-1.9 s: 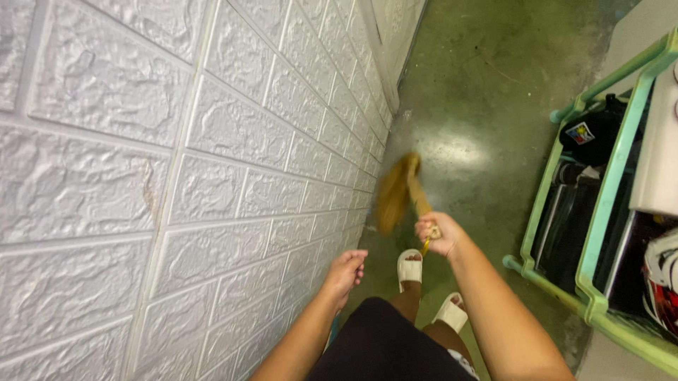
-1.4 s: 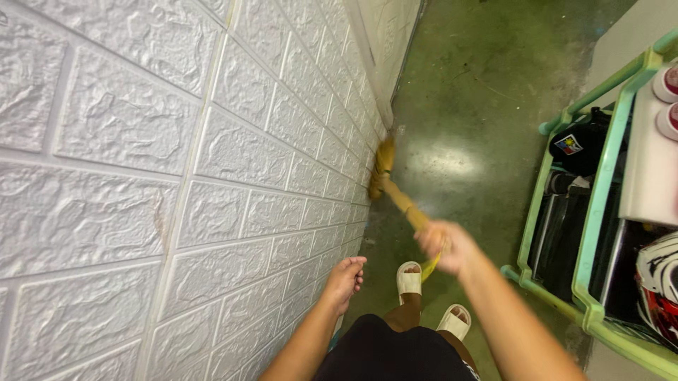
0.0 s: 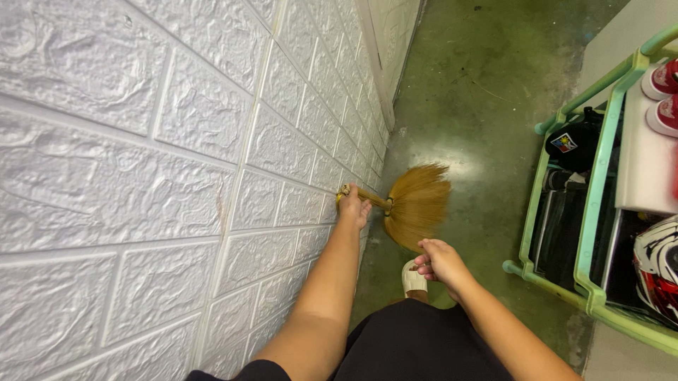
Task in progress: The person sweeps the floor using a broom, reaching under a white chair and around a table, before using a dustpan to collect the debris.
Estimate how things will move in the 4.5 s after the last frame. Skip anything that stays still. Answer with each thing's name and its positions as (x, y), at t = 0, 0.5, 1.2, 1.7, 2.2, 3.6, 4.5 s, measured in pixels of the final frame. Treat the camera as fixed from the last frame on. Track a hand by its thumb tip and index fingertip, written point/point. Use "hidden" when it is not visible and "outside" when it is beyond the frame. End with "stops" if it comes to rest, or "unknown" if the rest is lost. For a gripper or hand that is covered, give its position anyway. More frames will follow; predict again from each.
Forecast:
green plastic shelf rack with its load: (604, 190) (604, 190) outside outside outside outside outside
left hand: (352, 181)/(356, 188) (397, 210)/(397, 210) (610, 317)/(588, 300) (636, 313)/(629, 315) (630, 311)/(622, 312) (628, 314)/(618, 313) (625, 331)/(593, 328)
right hand: (427, 242)/(418, 245) (473, 261)/(464, 258) outside outside (661, 320)/(651, 308) (677, 327)/(663, 317) (645, 350)/(643, 341)

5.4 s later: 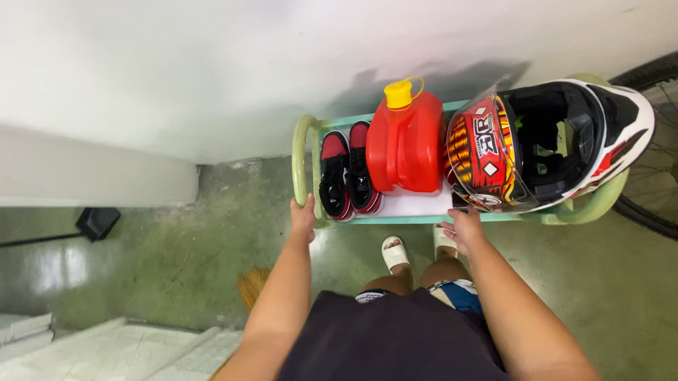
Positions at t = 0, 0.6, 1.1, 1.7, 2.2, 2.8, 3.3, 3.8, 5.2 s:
yellow-brown grass broom: (253, 288) (253, 288) (253, 288) (253, 288) (253, 288) outside outside outside outside
green plastic shelf rack with its load: (440, 169) (444, 166) (453, 167) outside stops
left hand: (312, 193)/(303, 194) (315, 194)/(309, 195) (325, 194)/(320, 196) (294, 224)/(297, 220) (270, 356)/(279, 356) outside outside (659, 284)/(672, 292) outside
right hand: (450, 212)/(466, 204) (463, 202)/(465, 200) (405, 221)/(402, 224) (299, 242)/(301, 246) (319, 339)/(318, 334) outside (577, 349)/(586, 366) (639, 266)/(633, 275) outside

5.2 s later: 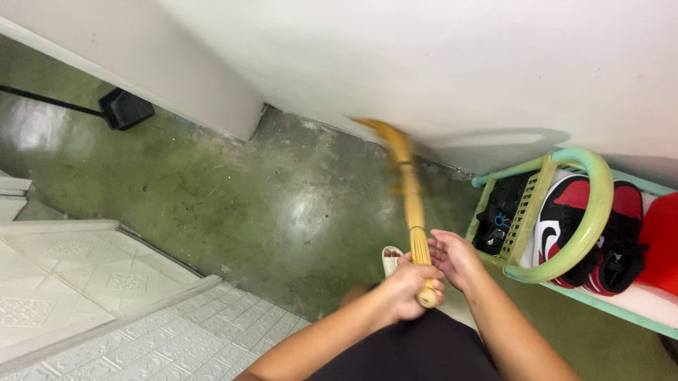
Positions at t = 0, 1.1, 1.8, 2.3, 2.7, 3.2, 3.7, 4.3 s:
yellow-brown grass broom: (408, 180) (300, 146) (164, 87) (144, 63) (147, 51) (127, 33) (135, 59) (178, 74)
left hand: (435, 276)/(419, 257) (334, 178)/(329, 177) (241, 117)/(231, 122) (232, 101)/(229, 104) (247, 96)/(241, 97) (240, 100)/(239, 106) (268, 130)/(250, 129) (288, 146)/(280, 145)
right hand: (439, 236)/(433, 232) (360, 162)/(356, 162) (254, 119)/(252, 122) (250, 103)/(246, 106) (251, 97)/(249, 102) (262, 99)/(259, 101) (260, 102)/(258, 105) (259, 105)/(257, 107)

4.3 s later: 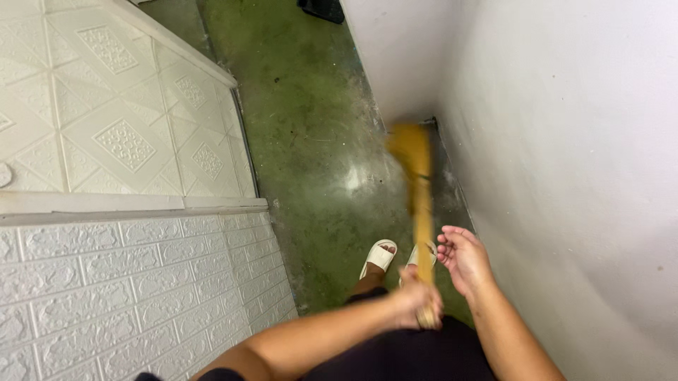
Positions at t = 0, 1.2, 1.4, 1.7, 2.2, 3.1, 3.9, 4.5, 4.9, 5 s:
yellow-brown grass broom: (422, 188) (377, 242) (339, 212) (402, 268) (336, 223) (338, 215) (414, 152) (401, 144) (383, 157) (387, 161)
left hand: (431, 277)/(424, 265) (364, 263)/(360, 262) (361, 280)/(350, 264) (361, 369)/(367, 340) (346, 269)/(339, 261) (370, 297)/(357, 277) (311, 219)/(319, 209) (299, 203)/(307, 197) (287, 224)/(292, 217) (287, 225)/(292, 219)
right hand: (449, 234)/(445, 230) (406, 309)/(403, 303) (392, 317)/(389, 311) (405, 313)/(404, 307) (411, 331)/(408, 325) (391, 314)/(389, 311) (402, 178)/(407, 181) (380, 201)/(382, 202) (391, 226)/(394, 226) (379, 221)/(384, 222)

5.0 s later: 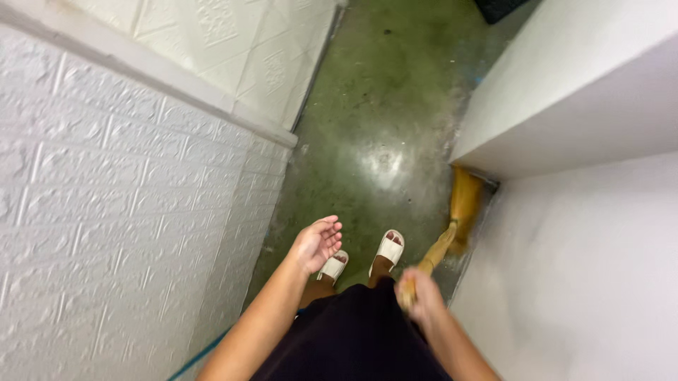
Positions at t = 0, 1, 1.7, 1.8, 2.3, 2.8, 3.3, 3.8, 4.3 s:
yellow-brown grass broom: (453, 224) (257, 279) (335, 78) (319, 82) (297, 135) (270, 97) (268, 120) (325, 42) (323, 125)
left hand: (329, 222)/(336, 217) (233, 284)/(237, 273) (250, 196)/(255, 191) (256, 187)/(260, 182) (271, 163)/(274, 159) (270, 166)/(274, 162) (272, 168)/(277, 164) (278, 164)/(280, 162) (281, 154)/(283, 151)
right hand: (405, 269)/(409, 274) (282, 320)/(285, 321) (333, 162)/(333, 161) (325, 186)/(326, 186) (327, 147)/(328, 148) (319, 117)/(320, 122) (319, 146)/(317, 150) (325, 135)/(325, 135) (349, 132)/(352, 132)

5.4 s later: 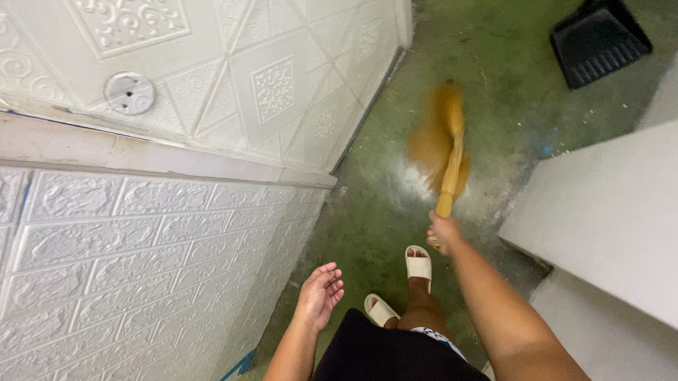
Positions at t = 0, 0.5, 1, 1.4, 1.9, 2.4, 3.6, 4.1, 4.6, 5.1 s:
yellow-brown grass broom: (451, 151) (338, 248) (454, 236) (378, 258) (490, 211) (356, 236) (367, 202) (358, 122) (363, 153) (384, 62)
left hand: (332, 272)/(335, 265) (336, 302)/(340, 294) (320, 327)/(326, 319) (336, 324)/(342, 317) (333, 325)/(338, 317) (370, 256)/(376, 249) (338, 238)/(338, 232) (326, 216)/(331, 210) (324, 129)/(328, 124) (343, 115)/(345, 112)
right hand: (432, 214)/(432, 223) (349, 327)/(350, 331) (431, 296)/(433, 299) (381, 378)/(382, 367) (443, 272)/(444, 273) (397, 306)/(402, 304) (398, 222)/(403, 218) (380, 241)/(380, 236) (384, 165)/(389, 163) (374, 142)/(379, 141)

